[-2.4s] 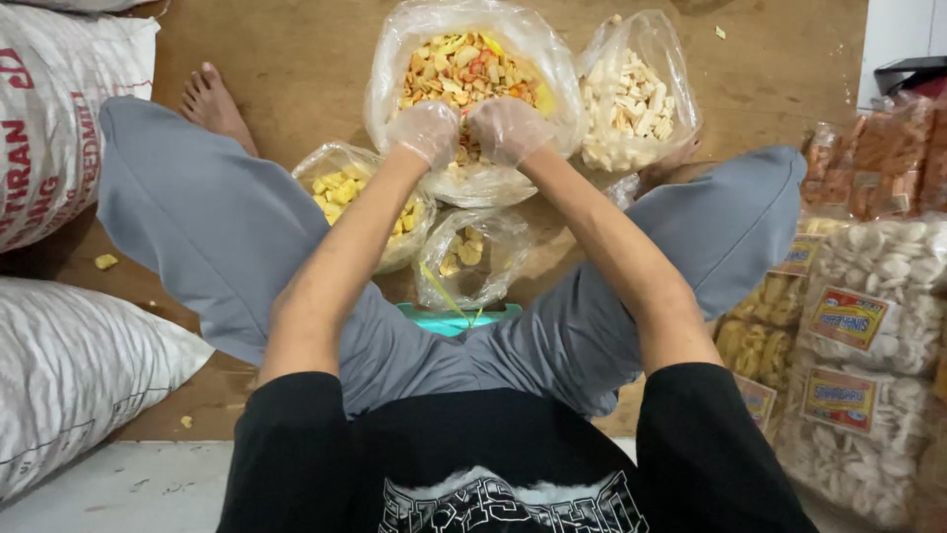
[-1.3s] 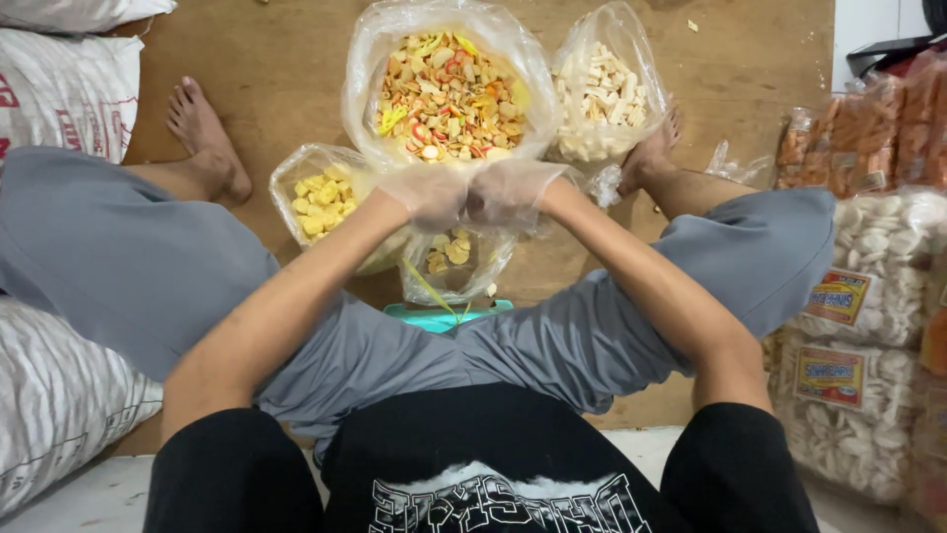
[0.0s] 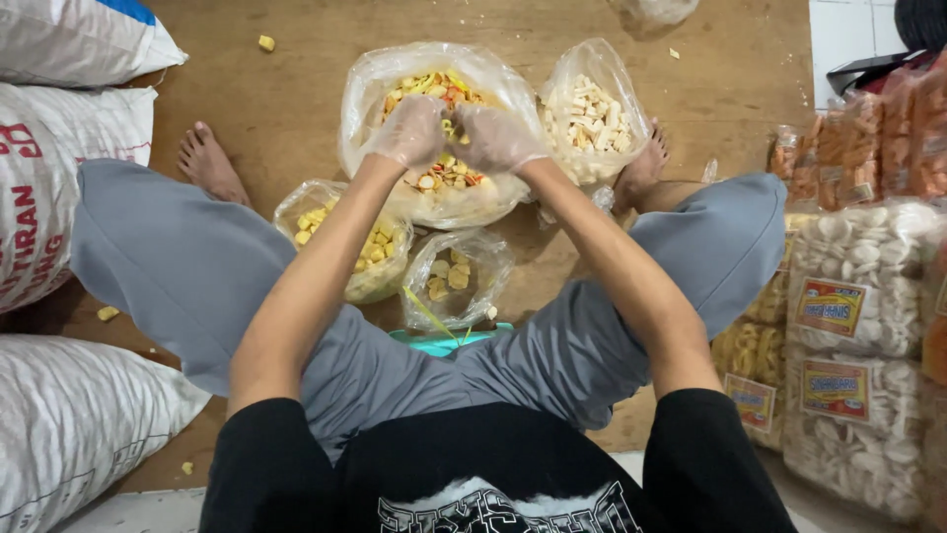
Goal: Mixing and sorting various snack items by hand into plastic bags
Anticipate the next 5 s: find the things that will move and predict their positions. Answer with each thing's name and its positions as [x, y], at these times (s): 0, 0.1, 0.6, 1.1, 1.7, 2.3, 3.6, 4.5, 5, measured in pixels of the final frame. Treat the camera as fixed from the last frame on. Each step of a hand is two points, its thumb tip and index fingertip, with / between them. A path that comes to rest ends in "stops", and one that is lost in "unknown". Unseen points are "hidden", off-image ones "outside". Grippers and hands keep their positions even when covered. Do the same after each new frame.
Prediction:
small handful of yellow snack pieces: [450, 129] [452, 130] [479, 285] [458, 273] stops
left hand: [460, 142]/[439, 148] [436, 130]/[448, 143] [454, 194]/[441, 203] [429, 168]/[423, 166] [437, 165]/[433, 167] [455, 165]/[451, 169] [431, 151]/[433, 162] [435, 146]/[436, 153] [438, 205]/[430, 208]
right hand: [448, 141]/[455, 143] [448, 148]/[453, 153] [474, 238]/[466, 233] [472, 171]/[468, 161] [449, 160]/[455, 154] [460, 165]/[465, 161] [461, 161]/[460, 153] [448, 158]/[459, 157] [511, 275]/[499, 246]

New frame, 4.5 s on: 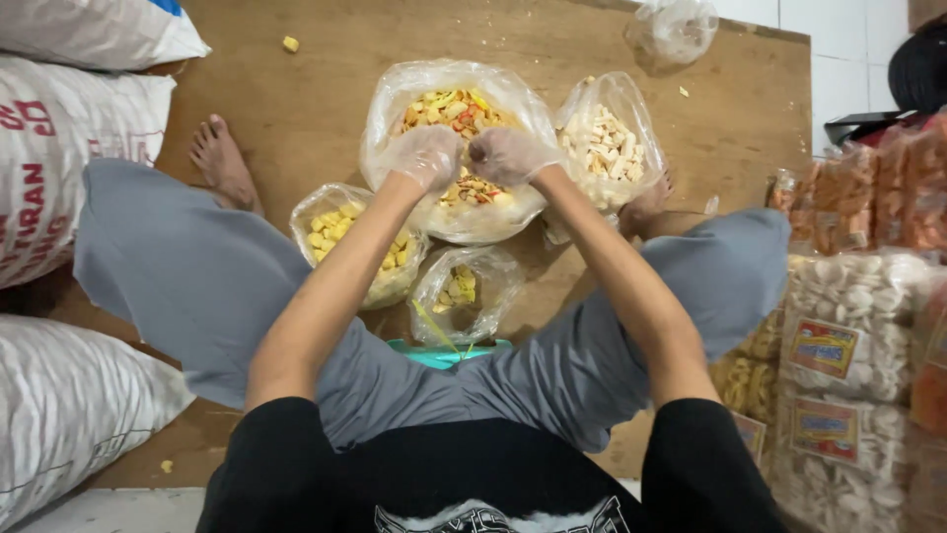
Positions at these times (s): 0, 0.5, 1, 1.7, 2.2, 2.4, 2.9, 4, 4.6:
left hand: [453, 156]/[453, 162] [450, 214]/[442, 216] [455, 194]/[449, 201] [437, 180]/[437, 183] [452, 169]/[450, 184] [464, 218]/[462, 224] [437, 186]/[421, 193] [431, 164]/[443, 167] [455, 156]/[460, 168]
right hand: [466, 169]/[476, 169] [517, 289]/[506, 260] [472, 219]/[486, 218] [452, 190]/[457, 191] [488, 173]/[478, 177] [483, 213]/[482, 218] [548, 168]/[538, 172] [467, 153]/[473, 165] [478, 170]/[471, 164]

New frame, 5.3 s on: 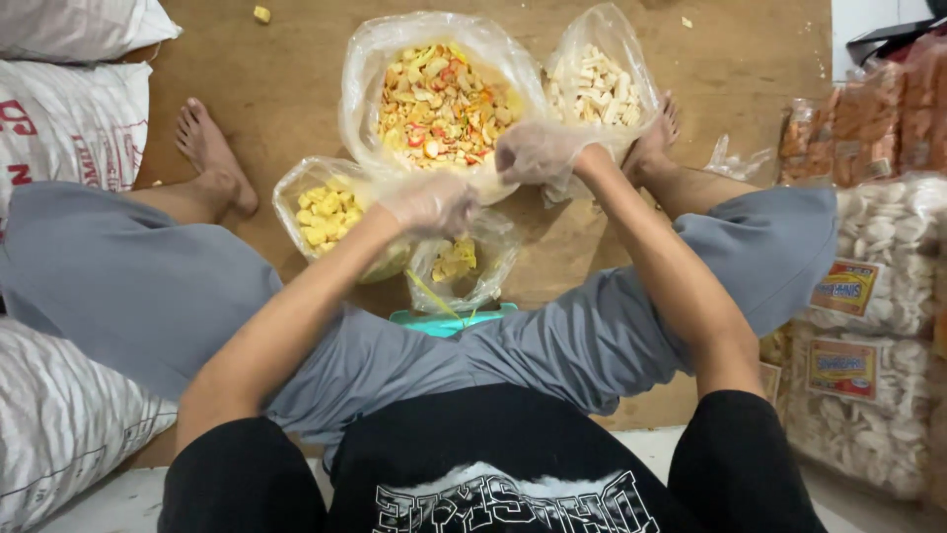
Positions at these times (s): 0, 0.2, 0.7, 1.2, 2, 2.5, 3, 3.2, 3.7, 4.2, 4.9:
left hand: [461, 227]/[459, 225] [477, 239]/[471, 225] [417, 140]/[414, 139] [429, 128]/[427, 121] [467, 251]/[456, 248] [485, 260]/[461, 256] [440, 163]/[428, 152] [431, 162]/[420, 147] [434, 168]/[419, 148] [458, 125]/[468, 113] [445, 129]/[438, 154]
right hand: [501, 188]/[503, 177] [501, 136]/[504, 135] [473, 131]/[475, 127] [467, 121]/[469, 118] [479, 238]/[478, 233] [498, 254]/[494, 244] [487, 173]/[484, 171] [475, 165]/[476, 164] [486, 146]/[491, 151] [466, 122]/[471, 134] [465, 134]/[465, 146]

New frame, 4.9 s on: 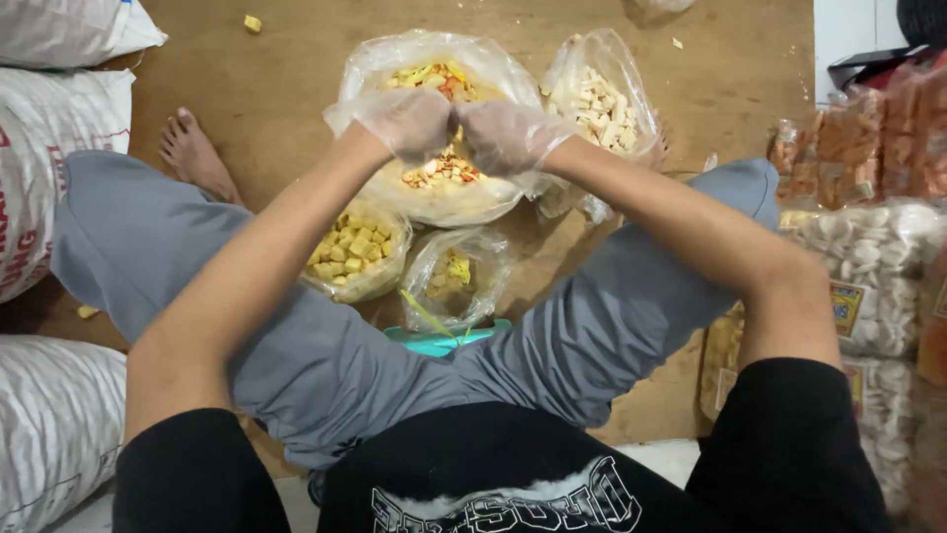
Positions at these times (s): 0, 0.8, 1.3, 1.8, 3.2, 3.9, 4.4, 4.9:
bunch of yellow ring-shaped snacks: hidden hidden hidden hidden [427, 92] [440, 106] [456, 94] [460, 101]
left hand: [440, 134]/[433, 158] [438, 234]/[438, 227] [472, 238]/[469, 227] [418, 132]/[411, 132] [429, 112]/[426, 117] [426, 120]/[432, 107] [450, 119]/[435, 102] [458, 128]/[449, 102]
right hand: [461, 139]/[461, 151] [482, 219]/[483, 213] [481, 153]/[497, 150] [455, 93]/[467, 94] [433, 114]/[446, 109] [439, 103]/[439, 91] [469, 119]/[476, 110] [471, 125]/[474, 96]

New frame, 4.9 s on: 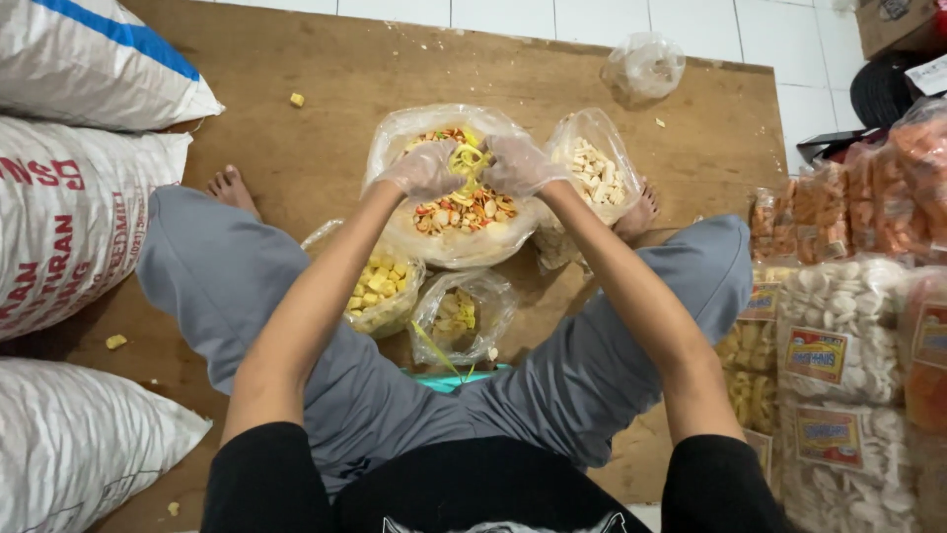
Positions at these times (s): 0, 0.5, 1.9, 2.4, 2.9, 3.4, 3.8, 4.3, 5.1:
bunch of yellow ring-shaped snacks: [468, 163] [462, 162] [456, 314] stops
left hand: [465, 184]/[458, 163] [458, 177]/[451, 167] [447, 200]/[449, 198] [449, 193]/[450, 197] [461, 293]/[466, 274] [464, 235]/[450, 232] [434, 211]/[425, 203] [432, 208]/[430, 201] [459, 195]/[459, 189]
right hand: [476, 183]/[480, 159] [467, 178]/[473, 171] [478, 214]/[484, 209] [467, 200]/[466, 198] [494, 280]/[486, 270] [485, 226]/[480, 228] [464, 216]/[467, 209] [462, 203]/[466, 199] [461, 197]/[465, 203]

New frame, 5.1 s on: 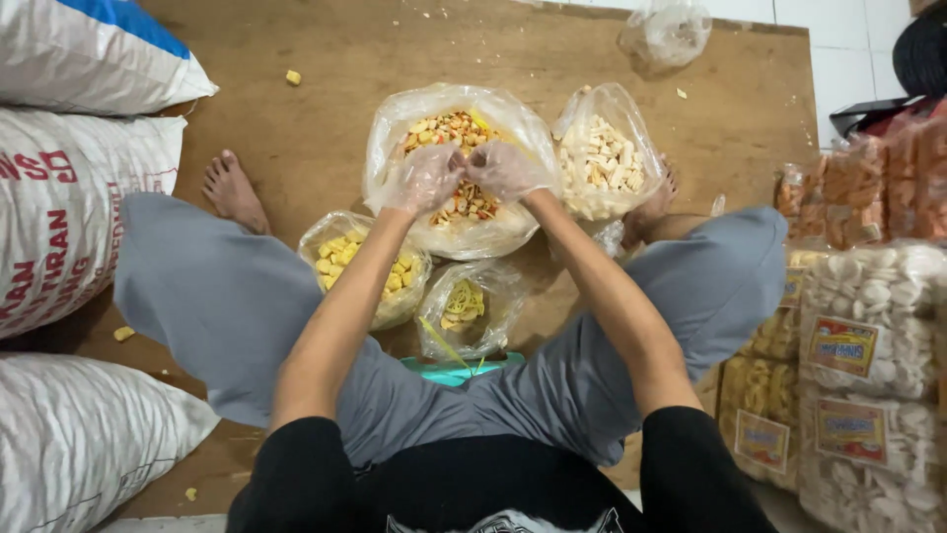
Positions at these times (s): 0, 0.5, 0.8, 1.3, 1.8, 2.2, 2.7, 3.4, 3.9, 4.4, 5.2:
left hand: [461, 174]/[461, 167] [482, 246]/[478, 243] [494, 285]/[485, 276] [437, 194]/[430, 192] [429, 180]/[429, 184] [433, 176]/[431, 181] [440, 172]/[435, 178] [444, 162]/[439, 170] [449, 164]/[448, 158] [458, 220]/[456, 201] [440, 210]/[433, 197]
right hand: [462, 176]/[468, 183] [475, 230]/[477, 234] [504, 284]/[495, 270] [463, 207]/[465, 198] [438, 187]/[440, 177] [437, 182]/[445, 183] [437, 188]/[442, 183] [439, 183]/[440, 183] [444, 180]/[444, 171] [470, 202]/[465, 204] [465, 203]/[464, 194]

